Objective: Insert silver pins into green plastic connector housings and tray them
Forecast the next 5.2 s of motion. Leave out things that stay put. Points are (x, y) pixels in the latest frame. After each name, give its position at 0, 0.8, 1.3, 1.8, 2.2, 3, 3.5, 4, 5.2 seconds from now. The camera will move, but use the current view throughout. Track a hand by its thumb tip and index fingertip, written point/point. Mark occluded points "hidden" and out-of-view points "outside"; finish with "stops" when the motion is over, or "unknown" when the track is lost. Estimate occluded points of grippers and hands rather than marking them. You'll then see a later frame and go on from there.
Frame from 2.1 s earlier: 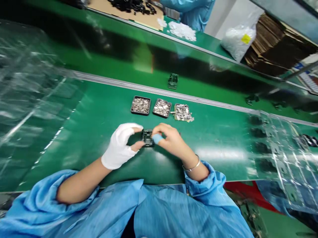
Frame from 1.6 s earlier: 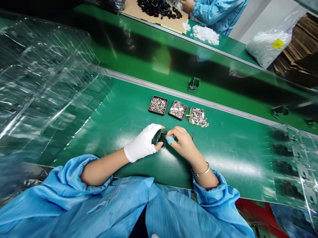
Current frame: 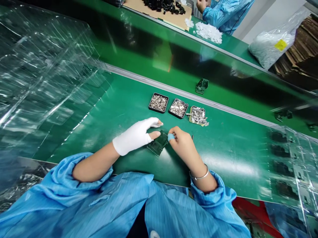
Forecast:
green plastic connector housing: (158, 143) (161, 137) (161, 136) (160, 136) (162, 135) (165, 138) (167, 142) (167, 142) (160, 137)
left hand: (159, 134)/(162, 126) (155, 144)/(158, 131) (155, 144)/(158, 130) (154, 145)/(159, 129) (157, 142)/(160, 128) (156, 142)/(163, 128) (158, 139)/(159, 123) (168, 136)/(161, 141) (163, 128)/(164, 126)
right hand: (171, 138)/(167, 136) (176, 142)/(169, 140) (174, 142)/(170, 141) (175, 145)/(168, 142) (174, 139)/(170, 137) (211, 128)/(208, 125) (210, 129)/(206, 128) (169, 134)/(166, 131) (167, 131)/(166, 126)

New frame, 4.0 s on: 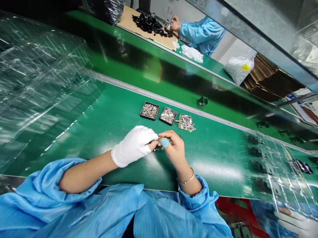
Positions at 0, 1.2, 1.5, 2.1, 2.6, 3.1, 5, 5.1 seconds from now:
green plastic connector housing: (158, 147) (152, 142) (153, 143) (160, 135) (140, 89) (129, 70) (143, 77) (143, 77)
left hand: (159, 140)/(153, 146) (154, 134)/(155, 132) (152, 136)/(155, 129) (151, 133)/(150, 126) (138, 97)/(132, 87) (128, 70)/(117, 63) unknown
right hand: (160, 139)/(157, 136) (158, 136)/(157, 132) (156, 137)/(156, 133) (156, 143)/(162, 127) (162, 144)/(166, 129) (158, 152)/(156, 137) (151, 153)/(146, 147) (152, 151)/(148, 140)

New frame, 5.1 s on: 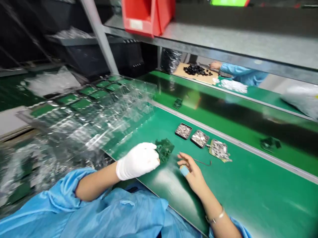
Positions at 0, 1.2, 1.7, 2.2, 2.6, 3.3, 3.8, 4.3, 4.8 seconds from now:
green plastic connector housing: (164, 150) (185, 162) (185, 162) (185, 162) (185, 162) (185, 162) (196, 156) (183, 148) (185, 159)
left hand: (156, 157)/(154, 160) (184, 131)/(185, 132) (185, 132)/(184, 134) (185, 128)/(183, 130) (185, 127)/(182, 130) (183, 151)/(182, 149) (190, 163)/(196, 161) (180, 152)/(180, 139) (186, 148)/(186, 142)
right hand: (180, 167)/(178, 156) (192, 165)/(192, 153) (192, 165)/(192, 153) (192, 165)/(192, 153) (194, 163)/(193, 153) (199, 155)/(198, 150) (195, 154)/(192, 156) (208, 154)/(202, 154) (202, 157)/(197, 151)

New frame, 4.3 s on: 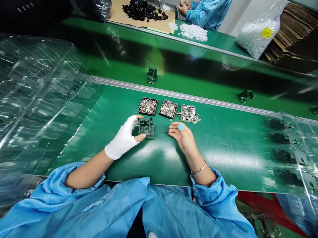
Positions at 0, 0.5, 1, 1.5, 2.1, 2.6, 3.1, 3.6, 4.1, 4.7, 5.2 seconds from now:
green plastic connector housing: (147, 128) (149, 142) (149, 142) (149, 142) (149, 142) (150, 139) (148, 141) (147, 141) (150, 143) (151, 144) (152, 146)
left hand: (147, 133)/(143, 117) (150, 127)/(150, 119) (153, 121)/(154, 122) (156, 128)/(153, 132) (158, 135)/(156, 139) (153, 144)/(153, 132) (153, 147)/(154, 134) (151, 143)/(155, 132) (150, 138)/(154, 134) (152, 138)/(154, 135) (150, 136)/(152, 132)
right hand: (178, 122)/(172, 124) (175, 125)/(169, 121) (170, 125)/(166, 124) (162, 136)/(151, 130) (159, 137)/(160, 139) (161, 136)/(160, 138) (158, 139)/(155, 140) (158, 138)/(155, 138) (156, 140)/(153, 139) (162, 143)/(155, 137) (162, 135)/(156, 131)

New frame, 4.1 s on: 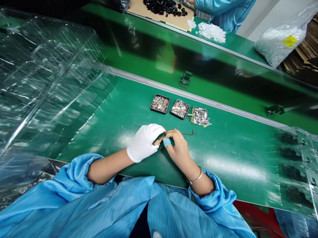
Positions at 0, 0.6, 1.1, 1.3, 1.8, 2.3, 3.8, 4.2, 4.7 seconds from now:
left hand: (161, 136)/(165, 133) (163, 137)/(165, 134) (162, 135)/(163, 131) (159, 123)/(159, 121) (159, 124)/(159, 126) (158, 123)/(160, 123) (161, 135)/(157, 138) (161, 146)/(165, 134) (159, 141)/(163, 131)
right hand: (167, 139)/(164, 139) (172, 143)/(165, 136) (173, 135)/(168, 131) (189, 116)/(184, 115) (186, 110)/(182, 109) (164, 123)/(162, 125) (166, 139)/(162, 140) (176, 133)/(175, 135) (170, 138)/(166, 138)

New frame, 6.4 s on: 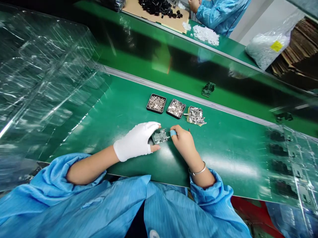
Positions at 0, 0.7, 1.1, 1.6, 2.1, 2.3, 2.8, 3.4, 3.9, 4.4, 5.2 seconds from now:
green plastic connector housing: (160, 137) (157, 136) (157, 136) (158, 136) (158, 135) (165, 131) (160, 137) (161, 139) (161, 139) (159, 138) (162, 138)
left hand: (158, 143)/(161, 127) (152, 141)/(154, 128) (152, 142)/(154, 128) (151, 142)/(154, 128) (158, 142)/(157, 126) (159, 145)/(159, 121) (159, 142)/(161, 129) (163, 135)/(158, 138) (160, 132)/(163, 129) (162, 131)/(163, 132) (149, 113)/(148, 111)
right hand: (175, 132)/(171, 130) (171, 139)/(165, 137) (171, 140)/(166, 139) (172, 143)/(165, 141) (169, 134)/(168, 133) (163, 141)/(163, 138) (209, 125)/(206, 122) (165, 139)/(160, 136) (170, 132)/(168, 132) (167, 136)/(163, 134) (170, 140)/(170, 125)

